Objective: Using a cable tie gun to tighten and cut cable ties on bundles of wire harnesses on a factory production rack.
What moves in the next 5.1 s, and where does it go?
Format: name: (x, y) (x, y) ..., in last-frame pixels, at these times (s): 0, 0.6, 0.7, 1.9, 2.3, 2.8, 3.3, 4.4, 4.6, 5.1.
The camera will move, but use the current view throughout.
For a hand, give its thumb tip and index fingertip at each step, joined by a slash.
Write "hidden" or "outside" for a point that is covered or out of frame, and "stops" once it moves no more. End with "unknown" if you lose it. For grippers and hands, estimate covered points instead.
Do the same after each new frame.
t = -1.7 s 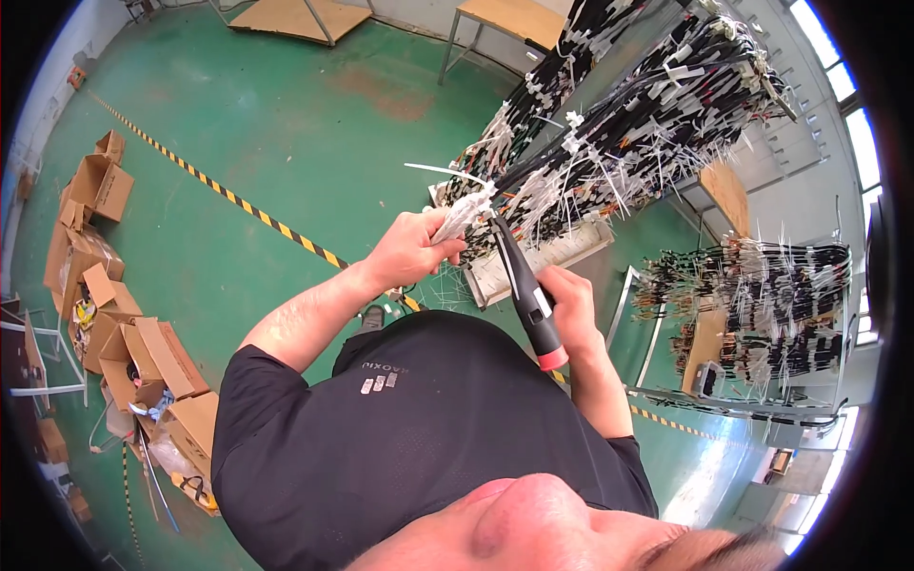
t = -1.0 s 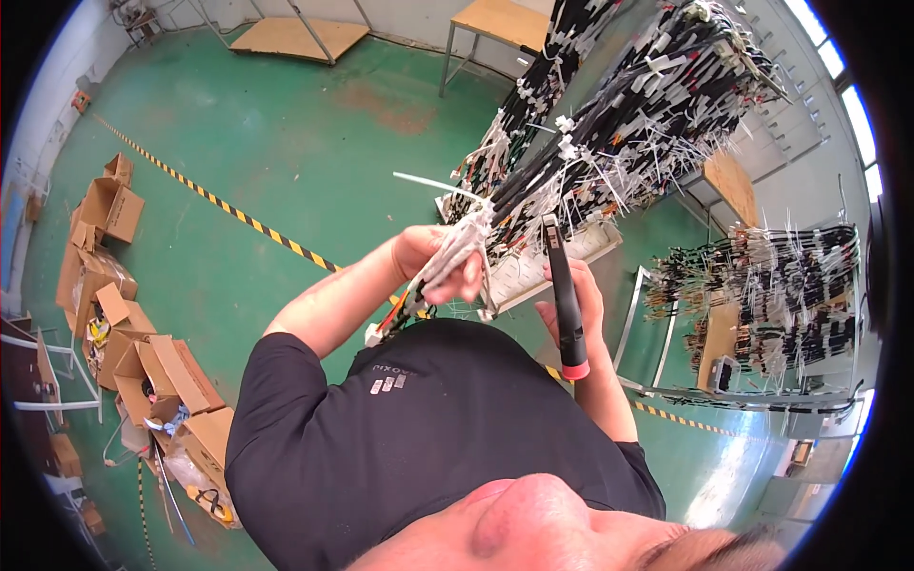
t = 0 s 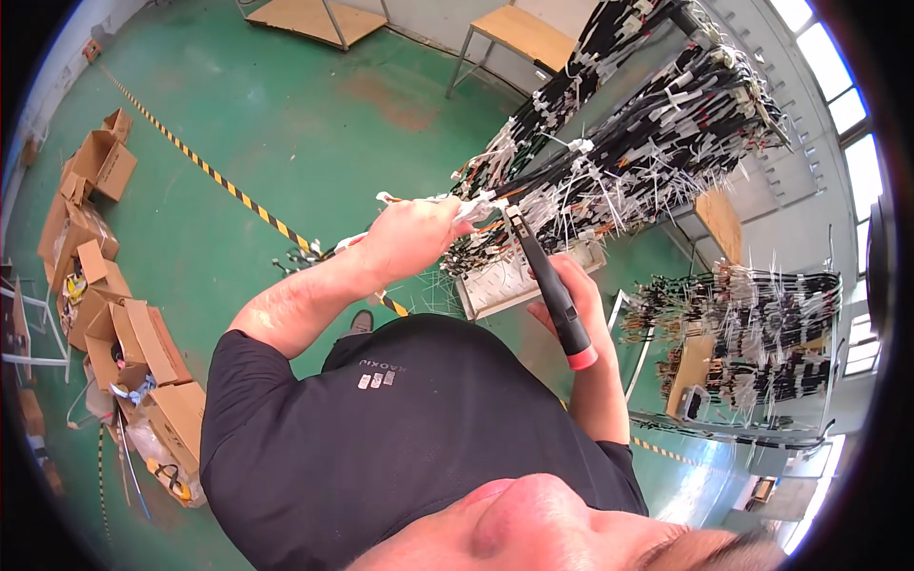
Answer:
black cable tie gun with red cap: (553, 290) (524, 304) (524, 303) (559, 297) (605, 226) (611, 184) (612, 244) (660, 269) (650, 248) (661, 245)
black wire harness bundle with white ties: (508, 190) (515, 191) (515, 192) (503, 180) (499, 150) (499, 134) (520, 159) hidden hidden hidden
black wire harness bundle with white ties: hidden hidden hidden hidden hidden (578, 173) (567, 198) (531, 182) (534, 184) (544, 186)
left hand: (468, 228)/(444, 218) (472, 231)/(450, 224) (472, 231)/(450, 223) (474, 235)/(464, 227) (452, 183)/(445, 172) (450, 161)/(451, 151) (513, 253)/(516, 216) (510, 253)/(511, 251) (514, 257)/(514, 256) (522, 266)/(520, 260)
right hand: (526, 308)/(535, 272) (504, 306)/(524, 289) (505, 305)/(527, 293) (538, 283)/(557, 267) (570, 231)/(588, 208) (585, 206)/(584, 172) (578, 267)/(580, 219) (642, 275)/(645, 245) (633, 263)/(635, 226) (645, 266)/(644, 224)

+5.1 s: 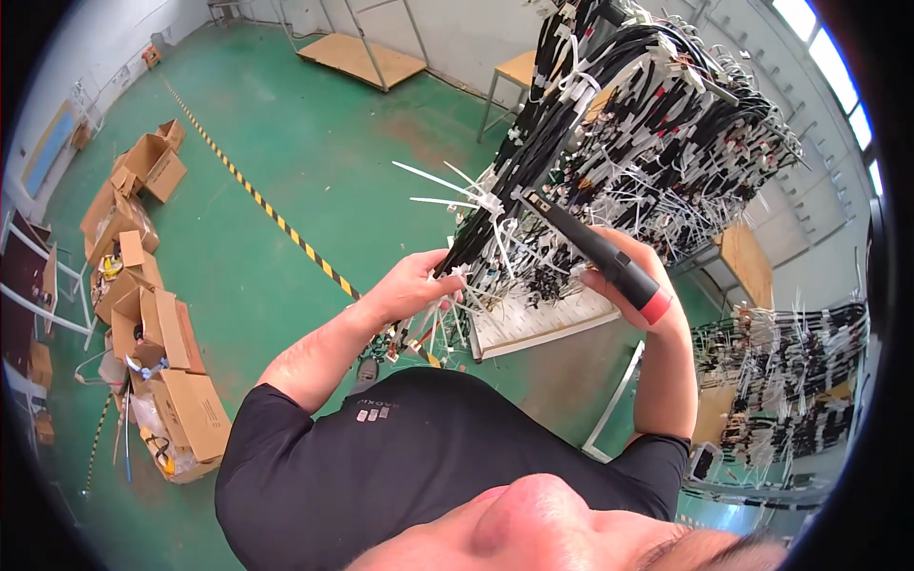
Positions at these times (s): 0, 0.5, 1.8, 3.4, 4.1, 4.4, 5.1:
black cable tie gun with red cap: (603, 257) (611, 263) (583, 290) (577, 302) (580, 308) (540, 305) (517, 299)
left hand: (461, 280)/(465, 276) (462, 275)/(469, 271) (450, 268)/(457, 271) (423, 267)/(499, 281) (440, 304)/(451, 275) (429, 300)/(438, 280) (425, 316)/(439, 302)
right hand: (582, 280)/(582, 235) (581, 286)/(585, 244) (558, 313)/(553, 277) (552, 308)/(555, 296) (548, 326)/(555, 287) (573, 310)/(562, 274) (534, 305)/(536, 271)

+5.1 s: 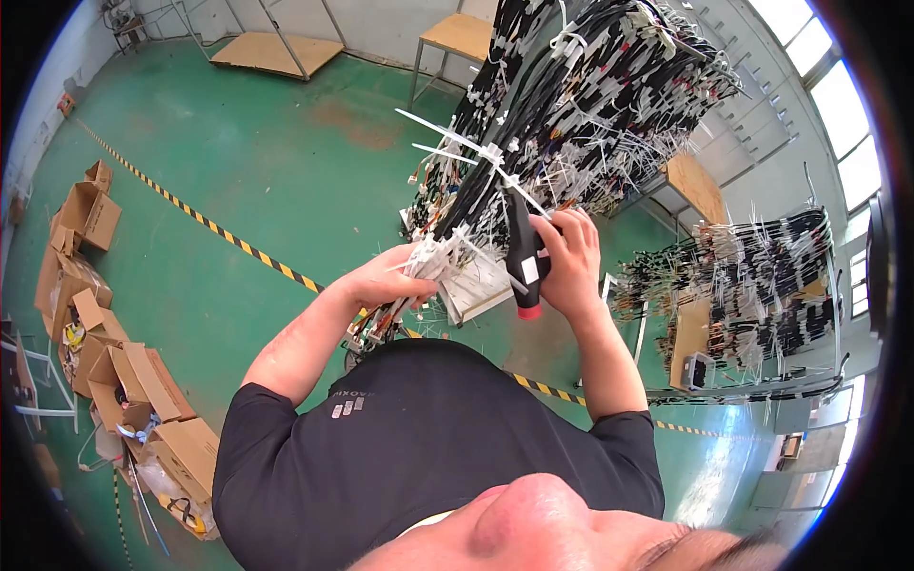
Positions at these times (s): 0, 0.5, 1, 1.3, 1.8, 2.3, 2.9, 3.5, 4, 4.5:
black cable tie gun with red cap: (523, 251) (577, 242) (591, 229) (590, 230) (580, 242) (554, 250) (554, 247) (575, 250) (589, 230) (582, 216)
left hand: (436, 289)/(444, 272) (443, 285)/(449, 257) (439, 274)/(427, 243) (444, 275)/(433, 250) (449, 280)/(447, 261) (463, 282)/(453, 249) (394, 290)/(450, 284) (450, 292)/(456, 268) (423, 244)/(405, 222) (425, 244)/(407, 223)
right hand: (538, 254)/(538, 221) (552, 263)/(548, 224) (588, 250)/(568, 205) (587, 253)/(571, 200) (582, 250)/(564, 207) (552, 260)/(551, 246) (565, 247)/(565, 214) (558, 258)/(566, 221) (565, 261)/(564, 223) (557, 251)/(563, 222)

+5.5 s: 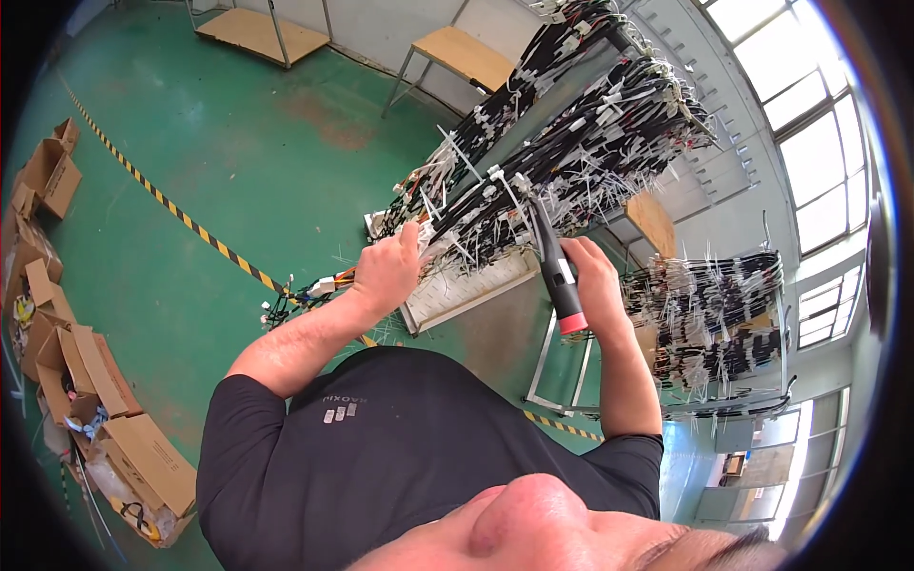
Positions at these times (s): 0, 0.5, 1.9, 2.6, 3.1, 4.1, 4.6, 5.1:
black cable tie gun with red cap: (554, 266) (558, 268) (575, 249) (532, 243) (524, 259) (506, 296) (504, 329) (526, 292)
black wire harness bundle with white ties: (494, 178) (488, 174) (489, 179) (498, 179) (494, 179) (494, 198) (471, 199) (475, 194)
left hand: (426, 258)/(413, 230) (418, 252)/(406, 225) (411, 247)/(405, 232) (421, 234)/(418, 229) (424, 244)/(417, 219) (420, 288)/(433, 285) (417, 304)/(417, 289) (406, 310)/(405, 316)
right hand: (565, 264)/(564, 252) (566, 269)/(570, 237) (562, 281)/(549, 243) (515, 267)/(526, 239) (518, 264)/(531, 262) (517, 292)/(526, 268) (495, 334)/(495, 308) (516, 299)/(512, 272)

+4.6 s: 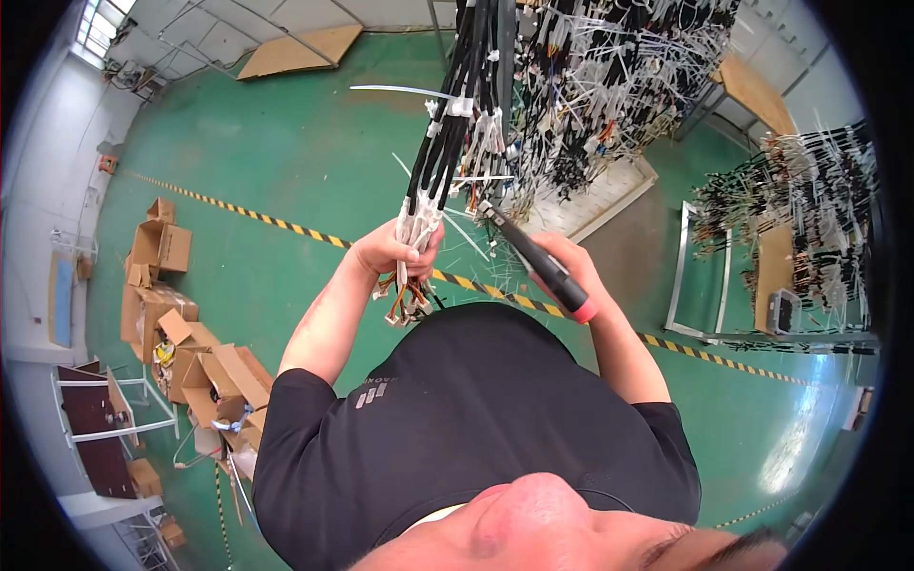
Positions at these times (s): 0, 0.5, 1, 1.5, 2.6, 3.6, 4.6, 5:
black cable tie gun with red cap: (543, 264) (548, 215) (543, 232) (523, 256) (520, 251) (502, 288) (538, 276) (537, 279)
black wire harness bundle with white ties: (447, 131) (428, 128) (438, 133) (444, 133) (435, 129) (436, 137) (444, 141) (448, 141)
left hand: (413, 261)/(428, 243) (381, 273)/(399, 276) (396, 274)/(405, 279) (408, 278)/(419, 276) (421, 281)/(438, 252) (451, 263)/(429, 219) (429, 266)/(455, 235) (429, 267)/(456, 242)
right hand: (535, 272)/(526, 242) (537, 227)/(519, 197) (540, 233)/(511, 205) (530, 251)/(521, 226) (530, 244)/(527, 231) (512, 273)/(496, 256) (531, 285)/(517, 254) (533, 294)/(517, 259)

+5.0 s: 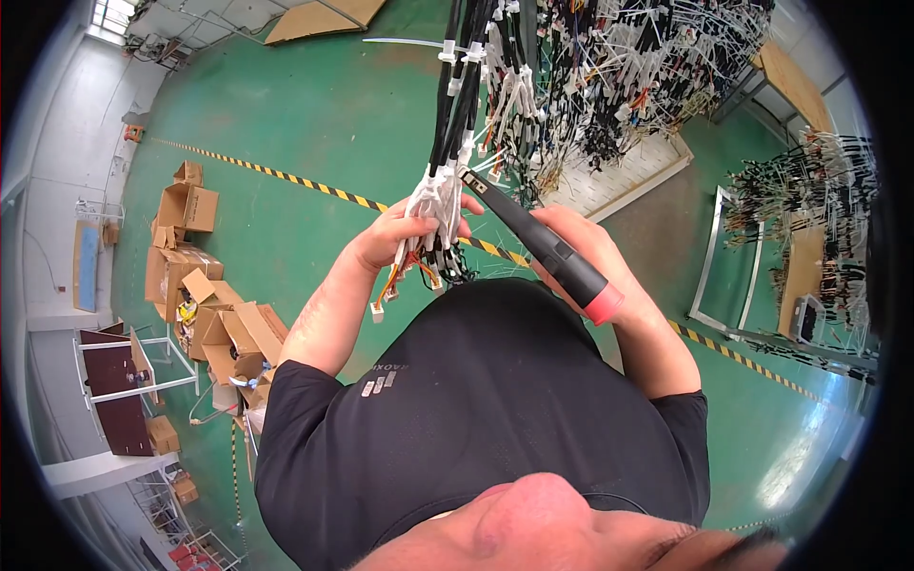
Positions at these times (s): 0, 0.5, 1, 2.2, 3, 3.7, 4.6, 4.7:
black cable tie gun with red cap: (548, 248) (552, 244) (558, 237) (554, 233) (547, 237) (557, 224) (659, 213) (662, 210)
black wire harness bundle with white ties: (460, 94) (476, 94) (485, 90) (471, 91) (460, 92) (453, 89) (543, 83) (545, 82)
left hand: (434, 226)/(467, 202) (455, 216)/(469, 194) (456, 217)/(473, 190) (441, 236)/(470, 192) (433, 236)/(464, 188) (441, 224)/(458, 185) (508, 237)/(519, 225) (512, 234)/(521, 223)
right hand: (542, 264)/(528, 223) (564, 262)/(546, 211) (560, 260)/(542, 211) (562, 233)/(549, 210) (559, 229)/(553, 219) (551, 235)/(544, 202) (608, 252)/(613, 201) (607, 248)/(613, 196)

